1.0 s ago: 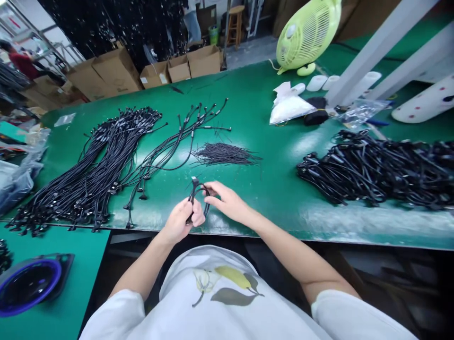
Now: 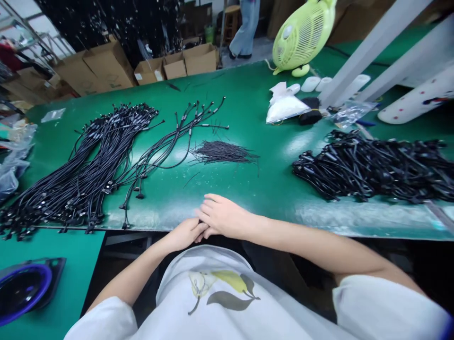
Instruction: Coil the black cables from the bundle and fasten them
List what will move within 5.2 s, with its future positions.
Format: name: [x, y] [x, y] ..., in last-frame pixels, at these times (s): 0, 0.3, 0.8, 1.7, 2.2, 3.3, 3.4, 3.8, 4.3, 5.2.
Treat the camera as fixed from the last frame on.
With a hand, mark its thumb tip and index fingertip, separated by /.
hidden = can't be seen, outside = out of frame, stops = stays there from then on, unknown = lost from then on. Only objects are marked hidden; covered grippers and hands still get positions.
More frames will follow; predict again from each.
black cable: [205, 215] [206, 220] [208, 227] [201, 200] [208, 191] [200, 218] [203, 203] [201, 189] [192, 209] [217, 196]
black twist tie: hidden hidden hidden [240, 154] [214, 190] hidden hidden [200, 192] [193, 209] hidden
left hand: [209, 223]/[206, 233] [209, 235]/[206, 247] [208, 229]/[208, 235] [202, 204]/[202, 212] [206, 197]/[212, 196] [206, 226]/[209, 220] [202, 219]/[206, 211] [197, 195]/[203, 188] [185, 195]/[202, 210] [220, 210]/[220, 212]
right hand: [204, 237]/[204, 219] [209, 232]/[212, 231] [210, 233]/[215, 234] [245, 156]/[244, 158] [218, 188]/[216, 191] [207, 216]/[211, 219] [205, 207]/[207, 211] [203, 193]/[203, 198] [198, 211]/[201, 218] [217, 203]/[210, 202]

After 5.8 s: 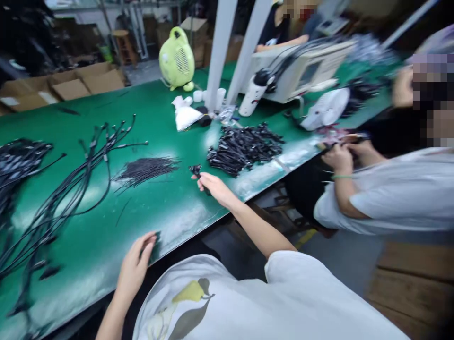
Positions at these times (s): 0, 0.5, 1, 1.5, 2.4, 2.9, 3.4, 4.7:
black cable: hidden hidden [64, 207] [70, 216] [88, 249] [52, 258] [106, 246] [141, 266]
left hand: [153, 242]/[155, 234] [108, 256]/[114, 245] outside/[13, 264] [1, 297]/[22, 280] [43, 290]/[67, 283] outside/[0, 290] [96, 262]/[112, 257] [139, 266]/[145, 272]

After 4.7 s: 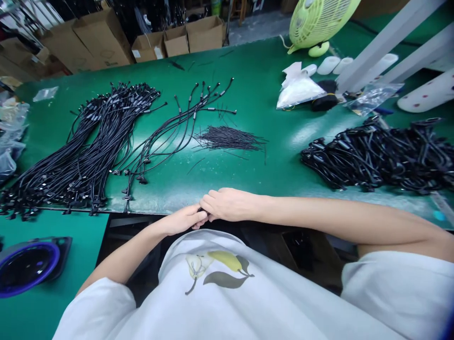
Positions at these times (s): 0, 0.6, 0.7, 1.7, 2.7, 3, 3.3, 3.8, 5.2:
black cable: [206, 212] [208, 209] [208, 209] [190, 172] [210, 188] [208, 183] [211, 178] [220, 175] [198, 193]
black twist tie: hidden hidden hidden hidden hidden [255, 144] [258, 146] [215, 179] [198, 193]
left hand: [209, 210]/[207, 217] [209, 212]/[206, 218] [211, 208]/[211, 218] [190, 166]/[193, 174] [209, 190]/[206, 200] [210, 185]/[209, 193] [211, 181]/[211, 189] [218, 182]/[221, 182] [194, 170]/[210, 187]
right hand: [204, 215]/[210, 207] [211, 213]/[216, 213] [212, 210]/[215, 211] [202, 185]/[197, 185] [251, 159]/[248, 159] [259, 144]/[258, 146] [266, 145]/[264, 147] [220, 188]/[218, 189] [206, 190]/[209, 195]

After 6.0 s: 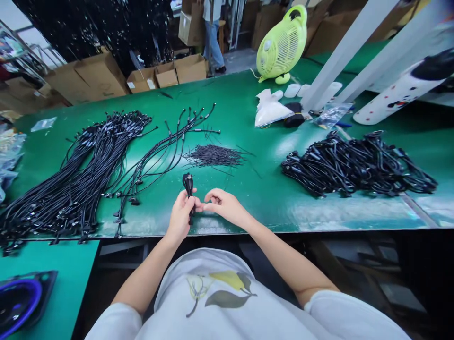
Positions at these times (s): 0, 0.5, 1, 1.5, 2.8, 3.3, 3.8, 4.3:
black cable: [189, 193] [264, 172] hidden hidden hidden hidden hidden hidden
black cable: hidden hidden hidden [156, 159] [151, 144] [161, 157] [178, 193] [147, 186]
left hand: [198, 196]/[199, 191] [212, 213]/[211, 202] [181, 208]/[185, 203] [131, 192]/[130, 191] [125, 179]/[125, 174] [115, 192]/[124, 196] [173, 208]/[179, 210] [119, 204]/[127, 186]
right hand: [203, 200]/[205, 203] [262, 170]/[255, 175] [338, 141]/[347, 139] unknown

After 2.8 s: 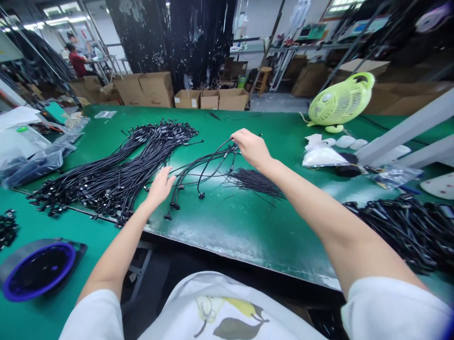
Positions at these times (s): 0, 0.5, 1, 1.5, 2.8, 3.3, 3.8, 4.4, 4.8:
black cable: [213, 154] [223, 168] [233, 207] [205, 191] [250, 219] [245, 228] [241, 224] [253, 229] [254, 223]
left hand: [178, 178]/[178, 173] [177, 188]/[181, 194] [229, 220]/[231, 224] [188, 201]/[193, 186] [245, 226]/[247, 232] [241, 227]/[241, 232] [250, 236]/[246, 244] [255, 227]/[255, 241] [258, 237]/[250, 239]
right hand: [234, 138]/[229, 139] [274, 143]/[273, 143] [245, 201]/[250, 200] [272, 198]/[263, 193] [255, 219]/[253, 218] [251, 207]/[248, 214] [245, 213]/[240, 206] [255, 205]/[253, 201] [261, 207]/[253, 203]

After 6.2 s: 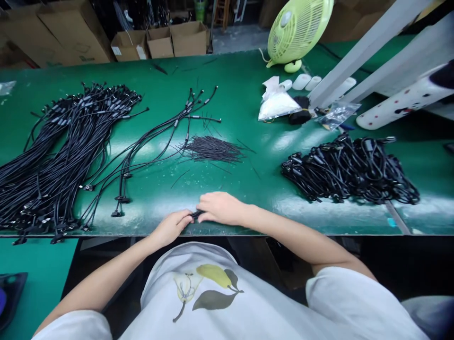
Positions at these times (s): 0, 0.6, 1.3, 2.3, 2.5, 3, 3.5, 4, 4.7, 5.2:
black cable: [196, 215] [183, 192] [189, 195] [192, 226] [187, 219] [188, 201] [188, 206] [188, 198] [205, 193] hidden
black twist tie: hidden [227, 150] [192, 203] hidden hidden [187, 205] [189, 209] hidden hidden hidden
left hand: [193, 217]/[189, 225] [184, 197]/[186, 203] [191, 203]/[197, 192] [192, 229]/[189, 232] [189, 228]/[192, 222] [177, 217]/[187, 224] [191, 223]/[189, 210] [190, 207]/[201, 201] [217, 205]/[216, 194] [210, 213]/[213, 208]
right hand: [200, 209]/[204, 204] [231, 148]/[229, 150] [198, 203]/[196, 204] [193, 231]/[194, 226] [189, 217]/[191, 219] [190, 205]/[193, 214] [193, 203]/[195, 212] [191, 209]/[194, 213] [211, 209]/[211, 190] [381, 154]/[373, 146]

